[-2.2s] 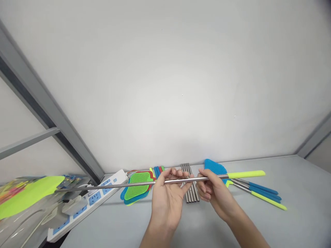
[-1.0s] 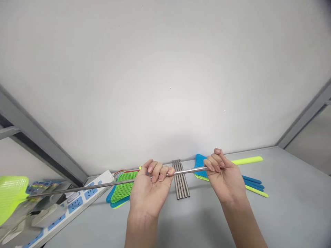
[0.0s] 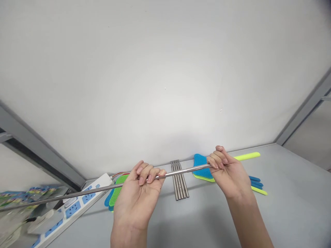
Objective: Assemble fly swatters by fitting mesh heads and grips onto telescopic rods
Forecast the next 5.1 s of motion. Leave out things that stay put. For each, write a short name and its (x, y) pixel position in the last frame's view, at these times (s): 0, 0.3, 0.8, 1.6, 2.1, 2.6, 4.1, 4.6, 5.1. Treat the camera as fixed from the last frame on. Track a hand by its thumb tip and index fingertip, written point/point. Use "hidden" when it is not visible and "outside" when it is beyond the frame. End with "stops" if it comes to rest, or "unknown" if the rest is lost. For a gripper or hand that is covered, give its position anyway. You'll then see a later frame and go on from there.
neon yellow telescopic fly swatter: (114, 187) (116, 187) (119, 186) (121, 184) (123, 182) (141, 176) (176, 162) (183, 159) (202, 162)
left hand: (146, 166)/(137, 176) (146, 166)/(137, 176) (145, 166)/(137, 174) (129, 170)/(115, 180) (135, 167)/(125, 178) (130, 168)/(129, 176) (155, 154)/(159, 156) (112, 162)/(120, 159) (141, 161)/(153, 163)
right hand: (220, 149)/(224, 151) (223, 150)/(228, 150) (232, 149)/(239, 150) (221, 150)/(226, 150) (223, 150)/(228, 151) (239, 155)/(244, 156) (195, 152)/(186, 159) (212, 146)/(207, 153) (201, 151)/(195, 158)

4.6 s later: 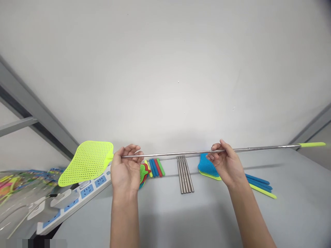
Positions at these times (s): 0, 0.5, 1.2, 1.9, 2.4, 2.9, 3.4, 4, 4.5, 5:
neon yellow telescopic fly swatter: (192, 152) (212, 156) (226, 160) (219, 163) (219, 163) (218, 163) (213, 160) (206, 162) (210, 158) (218, 158)
left hand: (124, 149)/(132, 147) (152, 150)/(163, 153) (167, 152)/(184, 159) (175, 160)/(196, 166) (178, 160)/(198, 165) (178, 160)/(198, 163) (178, 162)/(196, 161) (161, 157)/(176, 159) (145, 158)/(152, 148) (138, 162)/(146, 148)
right hand: (223, 142)/(217, 148) (212, 145)/(205, 152) (212, 146)/(204, 158) (206, 155)/(211, 183) (203, 155)/(207, 187) (201, 156)/(211, 189) (206, 148)/(206, 170) (214, 151)/(223, 174) (214, 151)/(221, 162) (215, 150)/(213, 155)

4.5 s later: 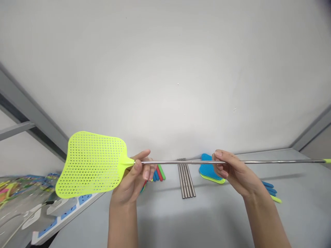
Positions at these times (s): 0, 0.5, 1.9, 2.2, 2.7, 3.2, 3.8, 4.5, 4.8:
neon yellow telescopic fly swatter: (212, 162) (220, 161) (228, 164) (229, 164) (229, 164) (230, 164) (231, 164) (233, 163) (234, 162)
left hand: (140, 162)/(148, 152) (133, 167)/(143, 151) (127, 164)/(127, 158) (128, 164)/(128, 157) (133, 163)/(135, 157) (135, 161)/(134, 155) (137, 161)/(134, 155) (141, 160)/(139, 155) (144, 158)/(141, 154)
right hand: (216, 153)/(224, 166) (217, 152)/(216, 158) (224, 157)/(223, 162) (223, 157)/(221, 162) (221, 158)/(217, 162) (220, 157)/(216, 162) (219, 158)/(215, 162) (218, 158)/(214, 162) (215, 159)/(211, 163)

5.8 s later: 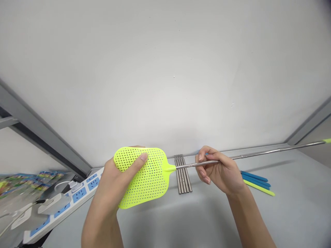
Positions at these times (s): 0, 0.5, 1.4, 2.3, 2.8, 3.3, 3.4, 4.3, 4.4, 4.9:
neon yellow telescopic fly swatter: (231, 158) (233, 158) (227, 159) (212, 162) (213, 189) (211, 209) (211, 211) (215, 216) (214, 216) (214, 219)
left hand: (147, 152)/(144, 151) (151, 153)/(148, 151) (150, 151)/(143, 146) (164, 208)/(160, 176) (167, 217)/(160, 228) (163, 227)/(157, 230) (162, 228)/(157, 232) (165, 231)/(161, 245) (165, 231)/(161, 245) (170, 235)/outside
right hand: (208, 156)/(203, 161) (208, 156)/(203, 161) (197, 157)/(188, 164) (181, 165)/(174, 171) (198, 181)/(195, 192) (203, 195)/(201, 208) (202, 198)/(203, 218) (202, 204)/(209, 231) (201, 205)/(208, 231) (199, 210)/(207, 237)

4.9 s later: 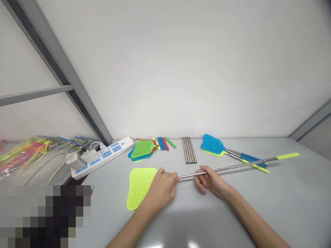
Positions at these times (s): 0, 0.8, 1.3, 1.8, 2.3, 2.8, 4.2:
neon yellow telescopic fly swatter: (213, 171) (211, 175) (214, 171) (212, 165) (216, 166) (215, 166) (217, 164)
left hand: (178, 178)/(175, 188) (179, 180)/(178, 188) (182, 176)/(181, 182) (180, 175)/(180, 177) (177, 177)/(176, 179) (180, 180)/(178, 184) (176, 175)/(179, 175)
right hand: (201, 167)/(206, 183) (197, 171)/(198, 188) (197, 166)/(200, 180) (208, 158)/(212, 171) (214, 157)/(220, 168) (215, 157)/(219, 167) (216, 156)/(218, 165)

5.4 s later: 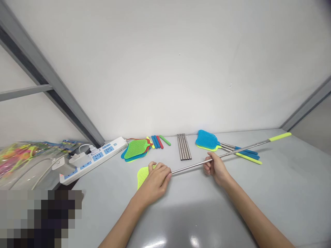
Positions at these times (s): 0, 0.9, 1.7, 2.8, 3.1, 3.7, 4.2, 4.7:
neon yellow telescopic fly swatter: (210, 161) (206, 161) (207, 163) (205, 167) (205, 168) (205, 171) (208, 173) (210, 172)
left hand: (170, 174)/(170, 181) (172, 175)/(170, 181) (172, 177)/(169, 183) (173, 177)/(171, 183) (174, 177)/(172, 183) (173, 178)/(172, 183) (177, 180)/(175, 186) (178, 179)/(176, 185)
right hand: (207, 153)/(211, 164) (206, 154)/(209, 165) (201, 160)/(206, 173) (195, 163)/(196, 179) (193, 164)/(194, 181) (191, 166)/(190, 185) (188, 168)/(188, 189) (188, 168)/(186, 188)

